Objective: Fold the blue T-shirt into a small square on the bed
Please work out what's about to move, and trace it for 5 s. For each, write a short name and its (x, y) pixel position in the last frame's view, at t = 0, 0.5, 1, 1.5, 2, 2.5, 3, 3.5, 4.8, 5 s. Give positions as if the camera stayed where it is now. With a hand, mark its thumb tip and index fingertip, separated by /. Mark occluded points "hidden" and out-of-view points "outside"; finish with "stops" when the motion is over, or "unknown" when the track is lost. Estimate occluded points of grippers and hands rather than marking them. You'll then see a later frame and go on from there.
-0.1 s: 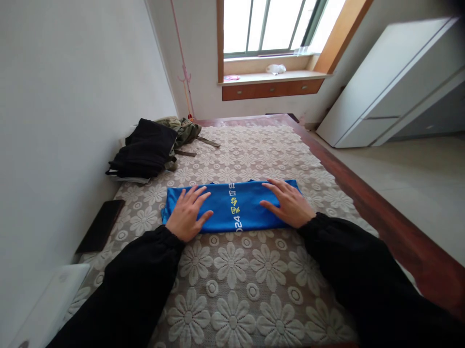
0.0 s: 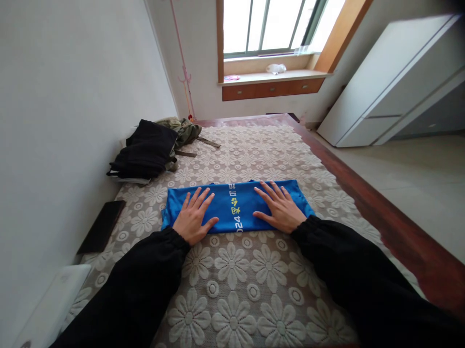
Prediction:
blue T-shirt: (235, 207) (235, 208) (236, 206) (235, 207) (235, 208) (234, 208) (234, 208) (234, 208) (227, 210) (213, 213)
left hand: (217, 218)/(214, 196) (221, 222)/(214, 200) (237, 217)/(235, 195) (215, 225)/(209, 194) (174, 204)/(163, 194) (174, 209)/(169, 212) (175, 214)/(166, 217) (176, 210)/(166, 203) (167, 222)/(167, 199) (147, 219)/(149, 195)
right hand: (254, 211)/(254, 188) (251, 216)/(250, 189) (236, 221)/(233, 195) (262, 215)/(261, 188) (262, 213)/(261, 188) (267, 206)/(267, 184) (267, 204)/(267, 184) (266, 205)/(266, 184) (279, 195)/(262, 193) (280, 191)/(256, 202)

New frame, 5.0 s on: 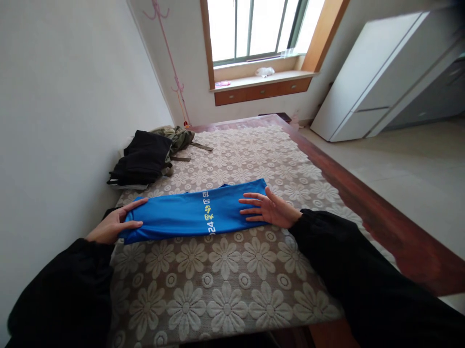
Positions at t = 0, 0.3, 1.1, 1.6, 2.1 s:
blue T-shirt: (206, 212) (216, 209) (240, 205) stops
left hand: (145, 220)/(147, 199) (197, 192)/(194, 168) (235, 238)/(231, 208) (231, 235)/(235, 212) (189, 213)/(193, 204)
right hand: (264, 186)/(244, 198) (268, 182)/(246, 193) (259, 200)/(260, 178) (265, 207)/(252, 187) (259, 204)/(253, 187)

